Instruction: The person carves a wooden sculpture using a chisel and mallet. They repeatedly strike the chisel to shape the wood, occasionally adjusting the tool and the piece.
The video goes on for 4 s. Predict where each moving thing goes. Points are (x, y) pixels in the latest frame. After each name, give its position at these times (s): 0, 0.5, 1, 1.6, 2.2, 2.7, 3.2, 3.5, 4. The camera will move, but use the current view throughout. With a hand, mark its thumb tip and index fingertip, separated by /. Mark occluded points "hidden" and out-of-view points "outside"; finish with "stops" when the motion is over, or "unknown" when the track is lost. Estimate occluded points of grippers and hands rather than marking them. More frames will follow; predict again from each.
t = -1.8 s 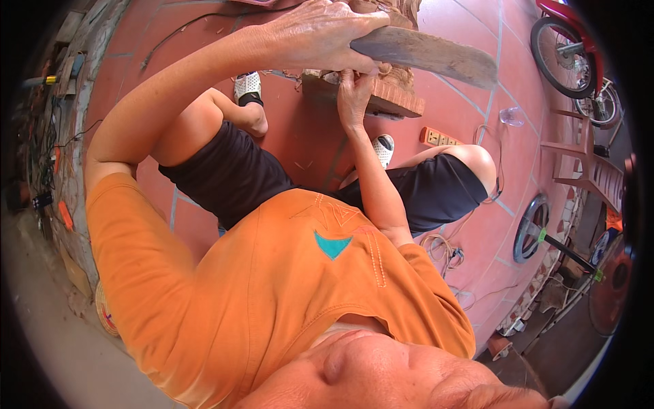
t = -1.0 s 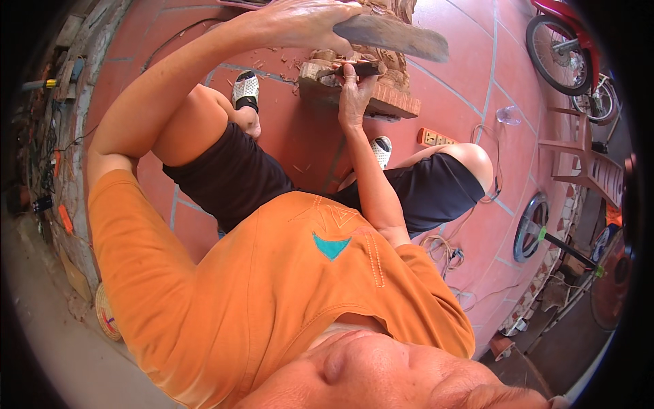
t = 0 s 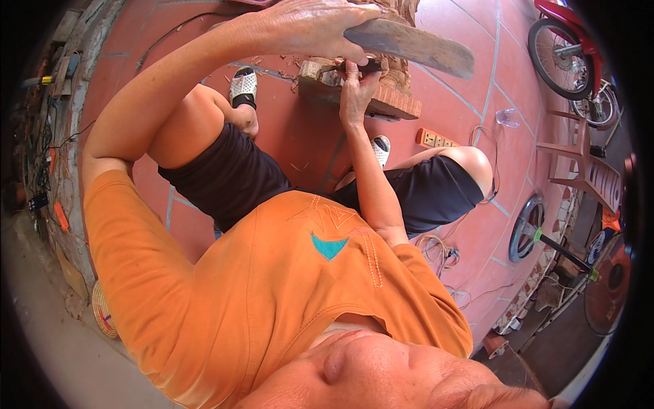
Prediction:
long wooden mallet stick: (349, 33) (322, 41) (324, 41) (336, 26) (338, 27) (339, 28) (325, 39) (352, 27) (337, 36)
left hand: (358, 55)/(351, 20) (335, 63)/(333, 34) (335, 61)/(335, 31) (351, 49)/(340, 19) (350, 51)/(338, 21) (355, 54)/(339, 23) (339, 62)/(331, 33) (358, 54)/(348, 22) (348, 56)/(341, 25)

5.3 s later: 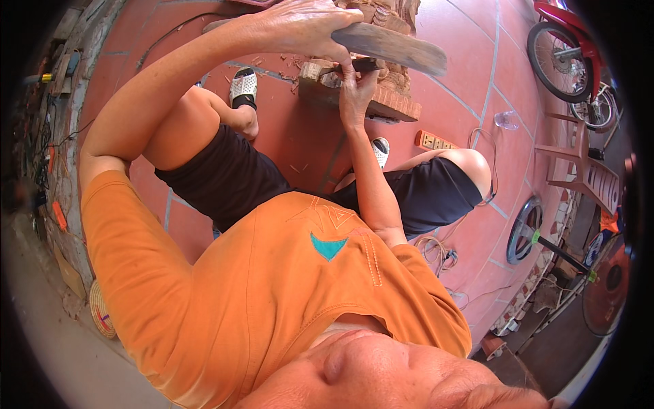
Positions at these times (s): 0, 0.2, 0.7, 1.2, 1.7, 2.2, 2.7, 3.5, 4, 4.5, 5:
long wooden mallet stick: (333, 34) (341, 36) (329, 45) (338, 43) (343, 42) (327, 40) (334, 36) (335, 46) (323, 44) (335, 42) (323, 53)
left hand: (350, 58)/(349, 18) (351, 61)/(349, 24) (344, 70)/(340, 34) (347, 65)/(347, 35) (357, 70)/(350, 32) (343, 63)/(338, 29) (350, 61)/(344, 26) (346, 71)/(349, 38) (335, 64)/(332, 32) (352, 72)/(343, 33) (337, 71)/(341, 40)

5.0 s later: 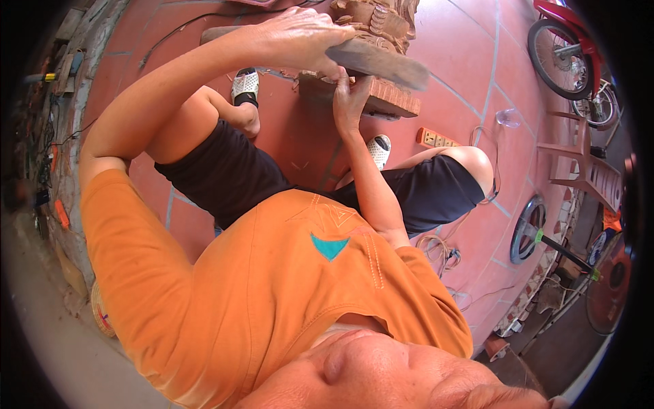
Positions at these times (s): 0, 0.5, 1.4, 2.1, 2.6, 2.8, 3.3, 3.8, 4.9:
long wooden mallet stick: (322, 48) (320, 46) (323, 34) (354, 43) (320, 30) (319, 17) (329, 26) (314, 52) (331, 57)
left hand: (335, 66)/(340, 36) (329, 69)/(330, 38) (339, 55)/(333, 20) (363, 71)/(354, 36) (333, 56)/(322, 26) (328, 43)/(313, 12) (347, 60)/(333, 20) (323, 71)/(336, 38) (340, 79)/(345, 45)

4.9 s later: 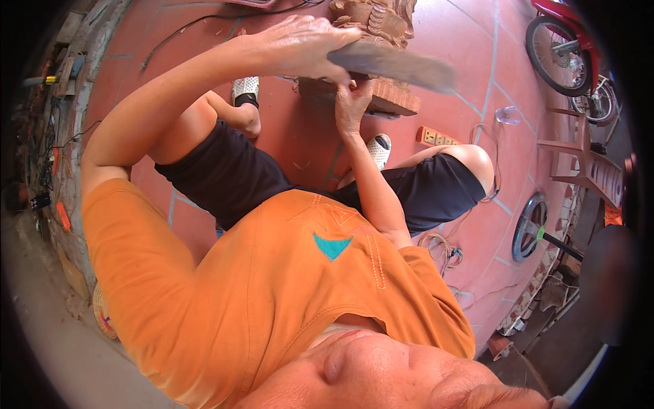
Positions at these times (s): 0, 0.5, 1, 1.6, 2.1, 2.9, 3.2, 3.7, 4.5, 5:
long wooden mallet stick: (329, 53) (310, 53) (314, 2) outside (234, 89) (255, 105) (255, 105) (256, 105) (248, 96) (241, 92)
dark-handled chisel: (357, 78) (350, 79) (358, 78) (367, 67) (326, 13) (298, 48) (298, 45) (295, 49) stops
left hand: (339, 75)/(342, 41) (327, 75)/(333, 41) (322, 21)/outside outside (252, 92)/(251, 78) (272, 106)/(264, 98) (272, 106)/(263, 98) (272, 108)/(264, 99) (273, 102)/(262, 93) (263, 100)/(253, 92)
right hand: (337, 71)/(352, 64) (336, 70)/(349, 62) (351, 71)/(358, 70) (361, 54)/(363, 57) (317, 18)/(324, 2) (292, 61)/(293, 29) (288, 61)/(290, 29) (285, 64)/(286, 32) (288, 67)/(285, 34) (288, 66)/(284, 37)

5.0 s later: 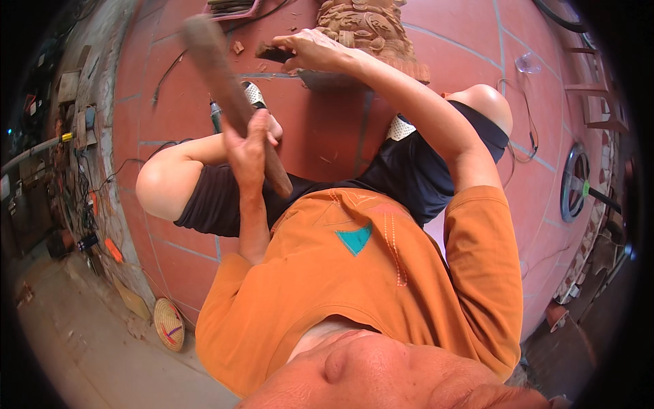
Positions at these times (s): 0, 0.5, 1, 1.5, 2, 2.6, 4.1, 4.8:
long wooden mallet stick: (240, 110) (251, 113) (251, 121) (249, 121) (253, 122) (254, 118) (260, 107) (251, 113)
dark-handled chisel: (282, 56) (280, 60) (280, 59) (296, 35) (286, 46) (286, 45) (284, 48) (294, 35)
right hand: (283, 70)/(270, 43) (283, 71)/(271, 46) (279, 70)/(268, 47) (287, 51)/(288, 31) (280, 58)/(278, 38) (282, 57)/(276, 34) (278, 61)/(275, 40) (285, 46)/(290, 32)

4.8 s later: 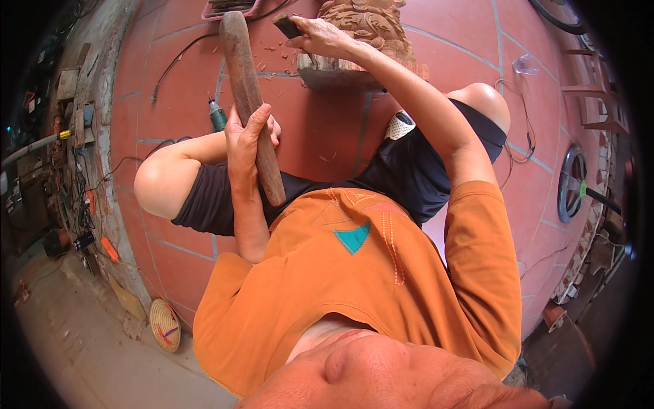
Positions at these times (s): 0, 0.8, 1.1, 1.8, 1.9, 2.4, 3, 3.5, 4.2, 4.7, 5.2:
long wooden mallet stick: (251, 108) (255, 104) (265, 102) (259, 106) (257, 109) (257, 108) (151, 33) (280, 0) (294, 2) (301, 21) (298, 27)
dark-handled chisel: (294, 34) (293, 35) (289, 41) (292, 39) (299, 34) (341, 31) (345, 39) (346, 45) stops
left hand: (267, 104)/(260, 104) (273, 101)/(264, 100) (280, 98)/(270, 96) (273, 100)/(267, 99) (270, 102)/(266, 100) (272, 105)/(267, 102) (184, 13)/outside (311, 19)/outside (319, 20)/outside (320, 35)/(316, 9) (317, 41)/(311, 14)
right hand: (286, 44)/(290, 30) (284, 45)/(285, 28) (283, 51)/(279, 32) (287, 51)/(287, 33) (294, 44)/(296, 28) (329, 33)/(335, 24) (332, 40)/(340, 33) (332, 47)/(341, 37) (331, 46)/(339, 38) (322, 46)/(334, 36) (322, 45)/(332, 37)

